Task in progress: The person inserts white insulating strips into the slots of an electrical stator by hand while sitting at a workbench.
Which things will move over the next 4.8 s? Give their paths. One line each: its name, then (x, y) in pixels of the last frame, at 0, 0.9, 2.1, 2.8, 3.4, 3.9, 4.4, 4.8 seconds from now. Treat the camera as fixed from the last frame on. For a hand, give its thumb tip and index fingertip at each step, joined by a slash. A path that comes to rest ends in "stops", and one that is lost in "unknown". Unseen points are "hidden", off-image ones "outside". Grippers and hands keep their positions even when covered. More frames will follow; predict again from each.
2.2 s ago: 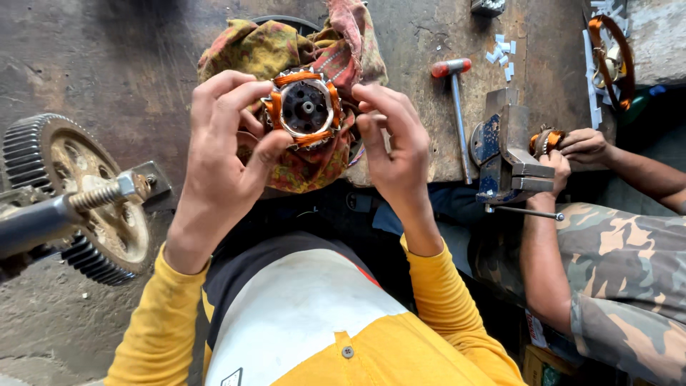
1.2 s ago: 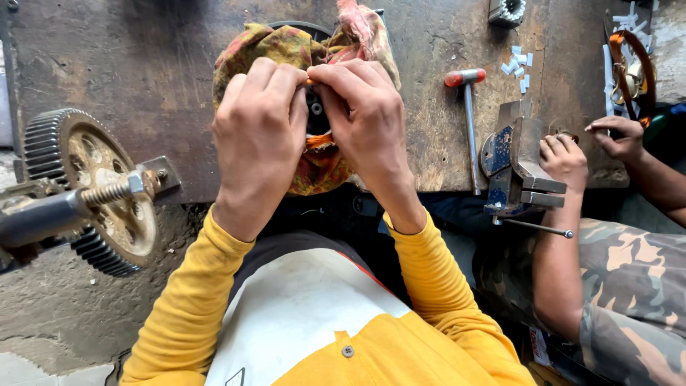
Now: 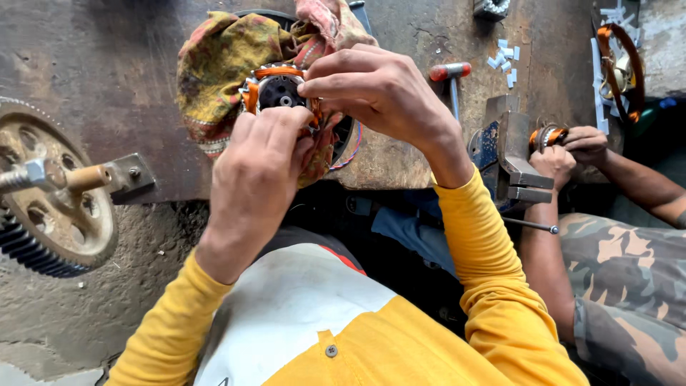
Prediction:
left hand: (309, 139)/(305, 110) (313, 144)/(291, 118) (286, 142)/(283, 128) (242, 92)/(226, 79) (241, 71)/(233, 69) (254, 100)/(241, 85) (264, 106)/(241, 112) (262, 113)/(238, 107)
right hand: (323, 111)/(306, 89) (324, 127)/(298, 107) (304, 134)/(295, 119) (298, 81)/(294, 50) (279, 77)/(273, 53) (264, 84)/(259, 73) (268, 98)/(255, 91) (284, 64)/(269, 50)

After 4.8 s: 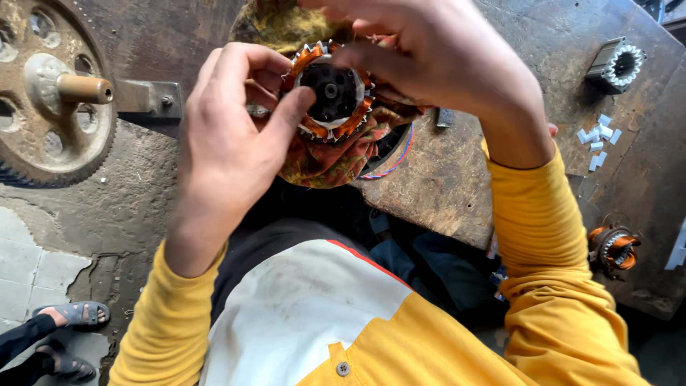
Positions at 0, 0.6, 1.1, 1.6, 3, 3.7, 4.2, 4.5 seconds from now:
small white insulating strip: hidden hidden hidden hidden (379, 111) (432, 113) (407, 105) (390, 86)
left hand: (295, 86)/(270, 69) (283, 83)/(299, 64) (301, 42)/(307, 23) (279, 37)/outside (335, 173)/(350, 153) (392, 139)/(398, 32) (375, 133)/(382, 26) (364, 130)/(375, 28)
right hand: (344, 42)/(335, 20) (370, 110)/(388, 79) (352, 55)/(344, 27) (381, 90)/(400, 63) (394, 98)/(403, 60) (436, 117)/(447, 108) (411, 116)/(422, 89) (394, 101)/(409, 79)

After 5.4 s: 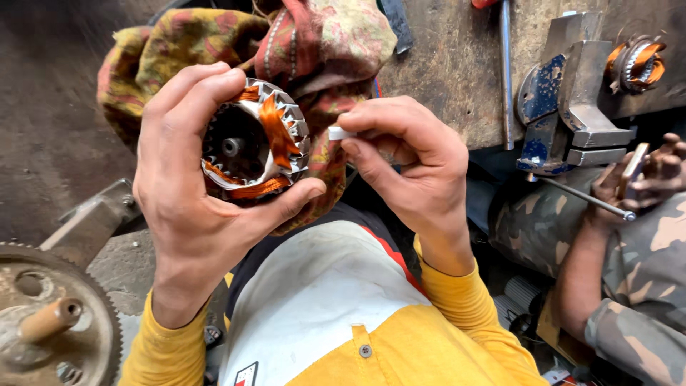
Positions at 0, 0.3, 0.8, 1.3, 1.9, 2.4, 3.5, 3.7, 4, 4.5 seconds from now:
copper-wound stator with black center: (252, 140) (234, 139) (219, 142) (216, 144) (218, 145) (222, 146) (224, 148) (228, 148) (226, 150) (236, 147)
small white insulating strip: (340, 133) (326, 135) (315, 135) (300, 129) (298, 127) (303, 138) (302, 135) (307, 133) (301, 137) (305, 146)
left hand: (318, 176)/(232, 88) (308, 182)/(212, 86) (305, 182)/(199, 91) (302, 183)/(190, 93) (306, 185)/(196, 101) (306, 187)/(198, 102) (308, 187)/(207, 103) (313, 186)/(215, 104) (311, 186)/(214, 105) (315, 183)/(222, 97)
right hand: (350, 143)/(350, 122) (343, 143)/(349, 126) (336, 151)/(336, 130) (322, 144)/(326, 117) (321, 148)/(324, 117) (320, 146)/(330, 118) (321, 147)/(327, 118) (320, 145)/(329, 115) (318, 152)/(324, 124) (324, 157)/(325, 131)

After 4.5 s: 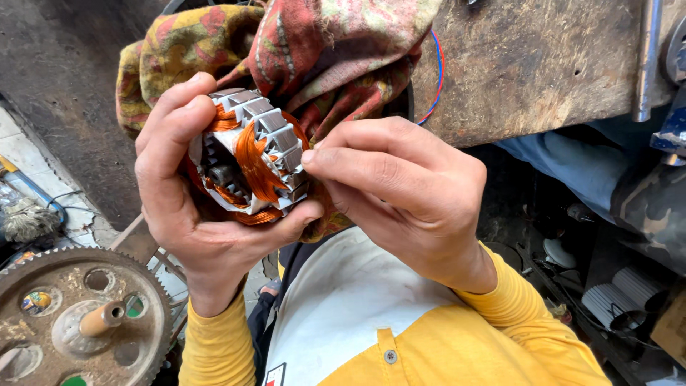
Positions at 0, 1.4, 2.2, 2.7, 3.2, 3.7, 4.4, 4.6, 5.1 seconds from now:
copper-wound stator with black center: (248, 157) (170, 239) (147, 251) (159, 225) (170, 194) (173, 179) (170, 169) (168, 179) (159, 193)
small white insulating strip: (302, 166) (241, 208) (356, 205) (276, 177) (230, 152) (201, 153) (178, 159) (182, 178) (192, 167)
left hand: (323, 203)/(197, 122) (256, 276)/(101, 172) (113, 338)/(102, 152) (102, 281)/(145, 156) (117, 242)/(145, 138) (122, 212)/(178, 148) (120, 181)/(184, 174) (132, 211)/(176, 150) (130, 226)/(165, 146)
right hand: (326, 178)/(315, 156) (275, 208)/(258, 199) (365, 200)/(380, 198) (310, 187)/(282, 161) (254, 139)/(245, 139) (217, 139)/(215, 149) (206, 144)/(179, 160) (220, 166)/(184, 187) (227, 157)/(185, 183)

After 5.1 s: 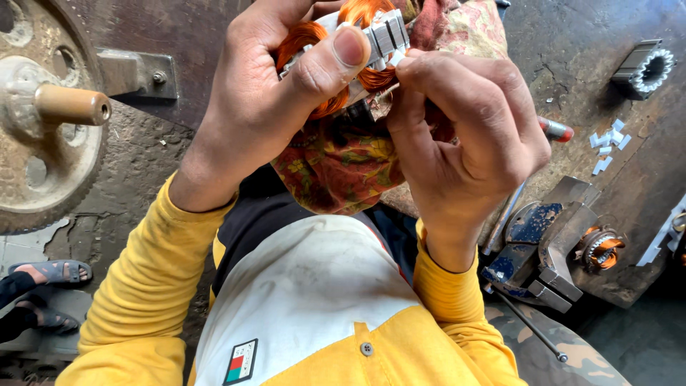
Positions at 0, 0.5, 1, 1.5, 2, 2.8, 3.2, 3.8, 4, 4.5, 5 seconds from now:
copper-wound stator with black center: (348, 54) (345, 60) (340, 56) (352, 65) (358, 84) (371, 100) (378, 105) (458, 96) (440, 89) (418, 122) (392, 112)
small white insulating strip: (398, 59) (396, 67) (391, 75) (397, 92) hidden hidden hidden hidden hidden hidden hidden
red and yellow patterned cloth: (370, 105) (370, 105) (370, 105) (370, 105) (370, 105) (370, 105) (370, 105) (390, 104) (376, 86) (388, 81) (366, 80)
left hand: (344, 53)/(361, 31) (358, 59)/(367, 7) (351, 76)/(366, 7) (367, 92)/(373, 16) (375, 128)/(382, 42) (385, 154)/(401, 63) (393, 156)/(414, 65) (439, 149)/(519, 45) (437, 139)/(481, 30) (421, 156)/(467, 89) (408, 153)/(429, 65)
right hand: (403, 74)/(417, 62) (396, 87)/(401, 67) (400, 98)/(403, 80) (413, 104)/(421, 83) (413, 129)/(421, 105) (415, 149)/(436, 103) (421, 161)/(441, 108) (411, 152)/(466, 90) (402, 151)/(450, 99) (415, 149)/(527, 71) (413, 150)/(446, 119)

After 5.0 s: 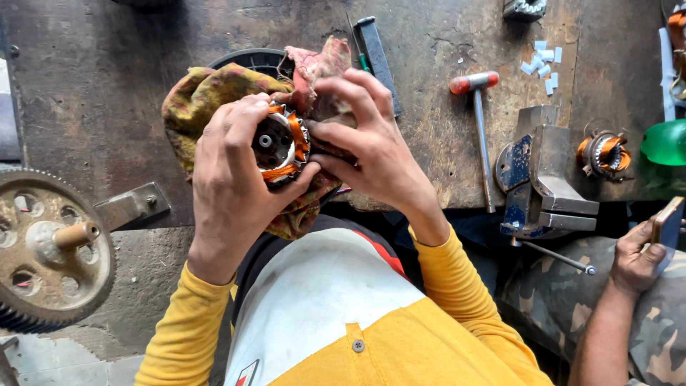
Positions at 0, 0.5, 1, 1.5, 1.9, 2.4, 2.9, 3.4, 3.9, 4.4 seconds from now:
copper-wound stator with black center: (272, 144) (266, 139) stops
red and yellow patterned cloth: (268, 131) (263, 144) (260, 143) (263, 141) (263, 139) (254, 139) (255, 140) (261, 139) (254, 142) (253, 141)
left hand: (315, 164)/(262, 106) (284, 191)/(213, 111) (255, 200)/(203, 106) (254, 185)/(215, 96) (254, 188)/(212, 100) (246, 182)/(227, 164) (230, 185)/(241, 175) (262, 186)/(213, 100) (275, 192)/(209, 89) (277, 188)/(201, 101)
right hand: (320, 159)/(318, 128) (311, 157)/(303, 107) (304, 180)/(305, 103) (289, 187)/(310, 120) (290, 184)/(314, 123) (286, 180)/(309, 115) (283, 178)/(312, 116) (274, 184)/(291, 90) (277, 193)/(284, 84) (286, 199)/(292, 81)

